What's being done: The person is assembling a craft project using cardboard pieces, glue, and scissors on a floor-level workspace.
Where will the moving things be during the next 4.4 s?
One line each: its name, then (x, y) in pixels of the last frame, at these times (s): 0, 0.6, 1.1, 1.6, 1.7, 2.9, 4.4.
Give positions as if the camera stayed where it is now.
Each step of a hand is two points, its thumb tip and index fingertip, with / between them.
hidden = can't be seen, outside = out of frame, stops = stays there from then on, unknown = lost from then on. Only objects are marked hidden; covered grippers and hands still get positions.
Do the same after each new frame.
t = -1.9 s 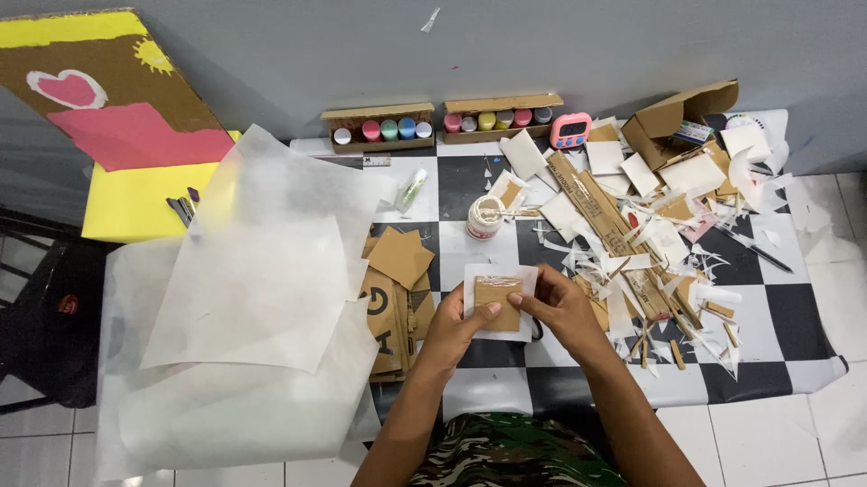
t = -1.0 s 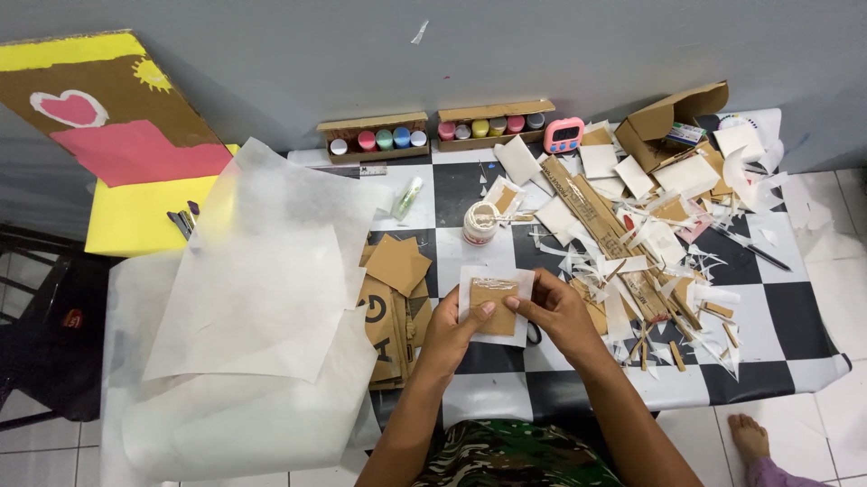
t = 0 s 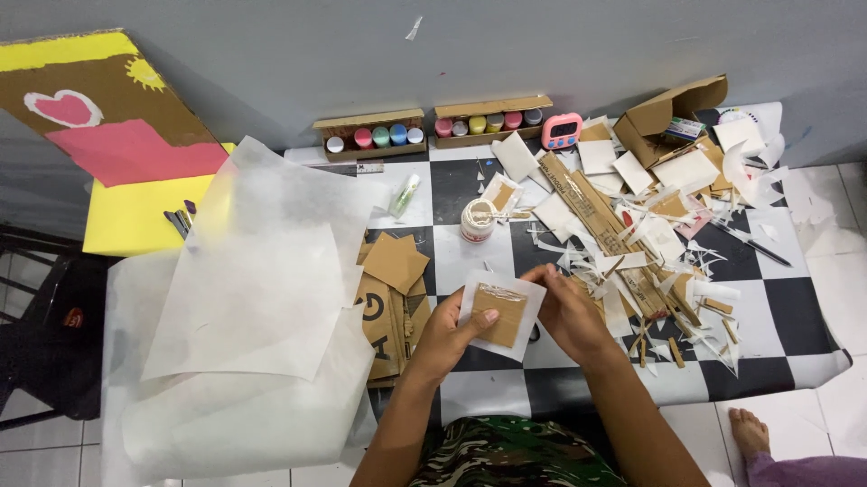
cardboard square with white paper backing: (499, 315) (504, 328) (499, 329) (498, 331) (499, 332) (477, 313) (465, 295)
left hand: (494, 310)/(492, 300) (497, 325)/(497, 317) (495, 324)/(496, 316) (497, 328)/(497, 320) (497, 327)/(497, 321) (471, 308)/(468, 295) (466, 291)/(460, 287)
right hand: (553, 266)/(522, 280) (511, 292)/(508, 292) (507, 305)/(507, 298) (505, 307)/(503, 295) (505, 306)/(501, 295) (507, 305)/(500, 293) (501, 310)/(494, 274)

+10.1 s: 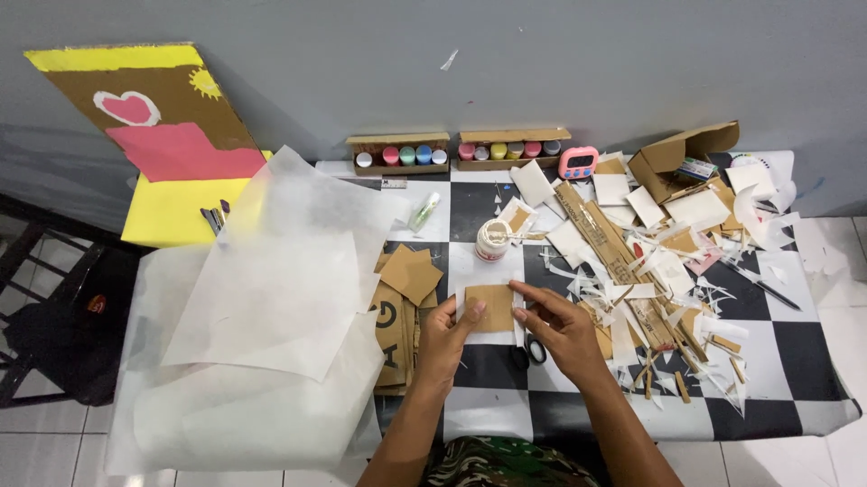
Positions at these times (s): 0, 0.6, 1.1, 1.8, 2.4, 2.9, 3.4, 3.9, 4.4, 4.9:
right hand: (516, 316)/(514, 285) (514, 316)/(514, 278) (520, 301)/(515, 311) (518, 315)/(519, 325) (511, 334)/(515, 320) (512, 325)/(517, 336) (510, 321)/(521, 338) (514, 313)/(522, 335) (518, 310)/(517, 324) (509, 324)/(517, 333)

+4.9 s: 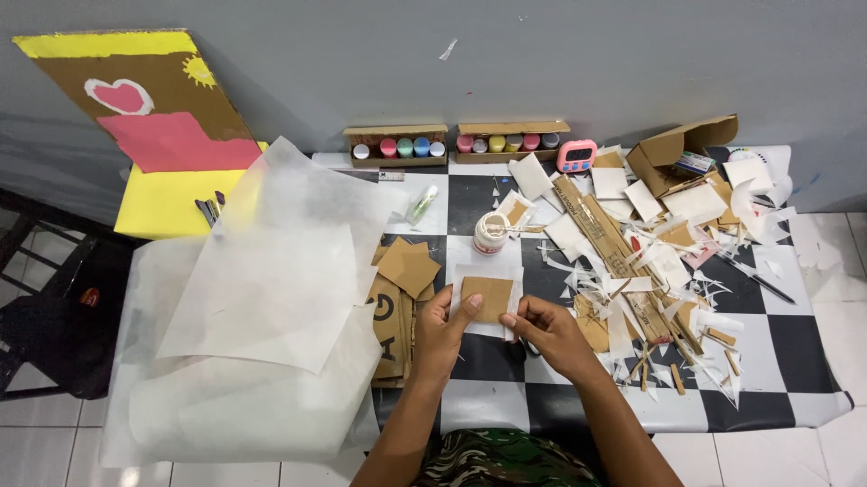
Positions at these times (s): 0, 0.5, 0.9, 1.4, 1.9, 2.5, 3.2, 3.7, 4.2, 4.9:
cardboard square with white paper backing: (485, 300) (482, 297) (488, 302) (493, 310) (494, 290) (488, 290) (495, 299) (514, 287) (500, 290) (486, 303)
left hand: (479, 297)/(479, 289) (474, 294)/(476, 291) (480, 299)/(480, 294) (487, 304)/(489, 298) (480, 297)/(476, 282) (483, 299)/(478, 291) (485, 308)/(481, 289) (471, 303)/(470, 293) (493, 299)/(499, 281) (489, 304)/(500, 291)
right hand: (506, 320)/(514, 330) (501, 323)/(509, 335) (513, 315)/(516, 324) (521, 301)/(525, 319) (522, 303)/(520, 310) (518, 303)/(521, 303) (513, 306)/(518, 296) (532, 295)/(551, 265) (510, 304)/(533, 291) (512, 302)/(516, 296)

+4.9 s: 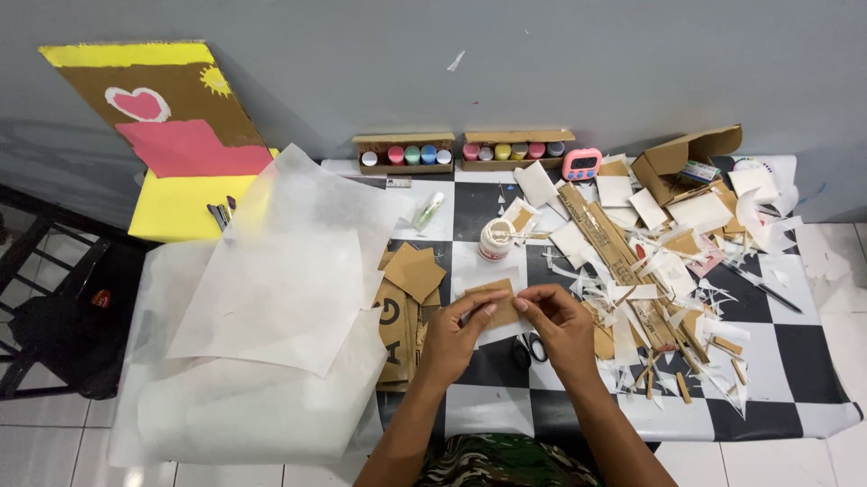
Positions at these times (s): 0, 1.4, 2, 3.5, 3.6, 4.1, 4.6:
thin glue applicator stick: (524, 235) (524, 235) (524, 235) (522, 235) (523, 233) (541, 238) (521, 287)
left hand: (495, 306)/(506, 293) (488, 308)/(500, 299) (500, 316)/(506, 300) (483, 312)/(478, 306) (481, 308)/(476, 303) (471, 306)/(471, 308) (483, 312)/(478, 305)
right hand: (517, 305)/(522, 299) (508, 315)/(519, 287) (512, 313)/(519, 296) (532, 242)/(533, 232) (535, 236)/(534, 231) (581, 238)/(576, 236) (555, 306)/(554, 292)

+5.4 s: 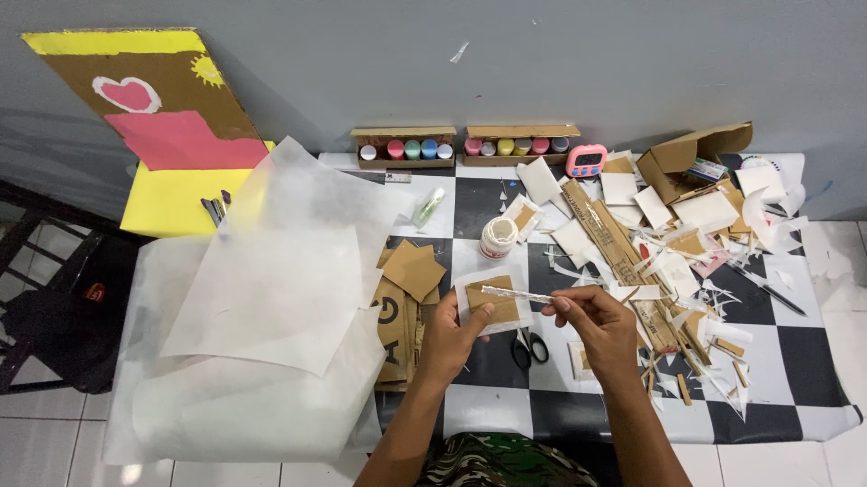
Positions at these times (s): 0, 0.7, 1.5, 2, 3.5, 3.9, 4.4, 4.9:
thin glue applicator stick: (520, 295) (519, 293) (519, 292) (516, 293) (537, 291) (528, 289) stops

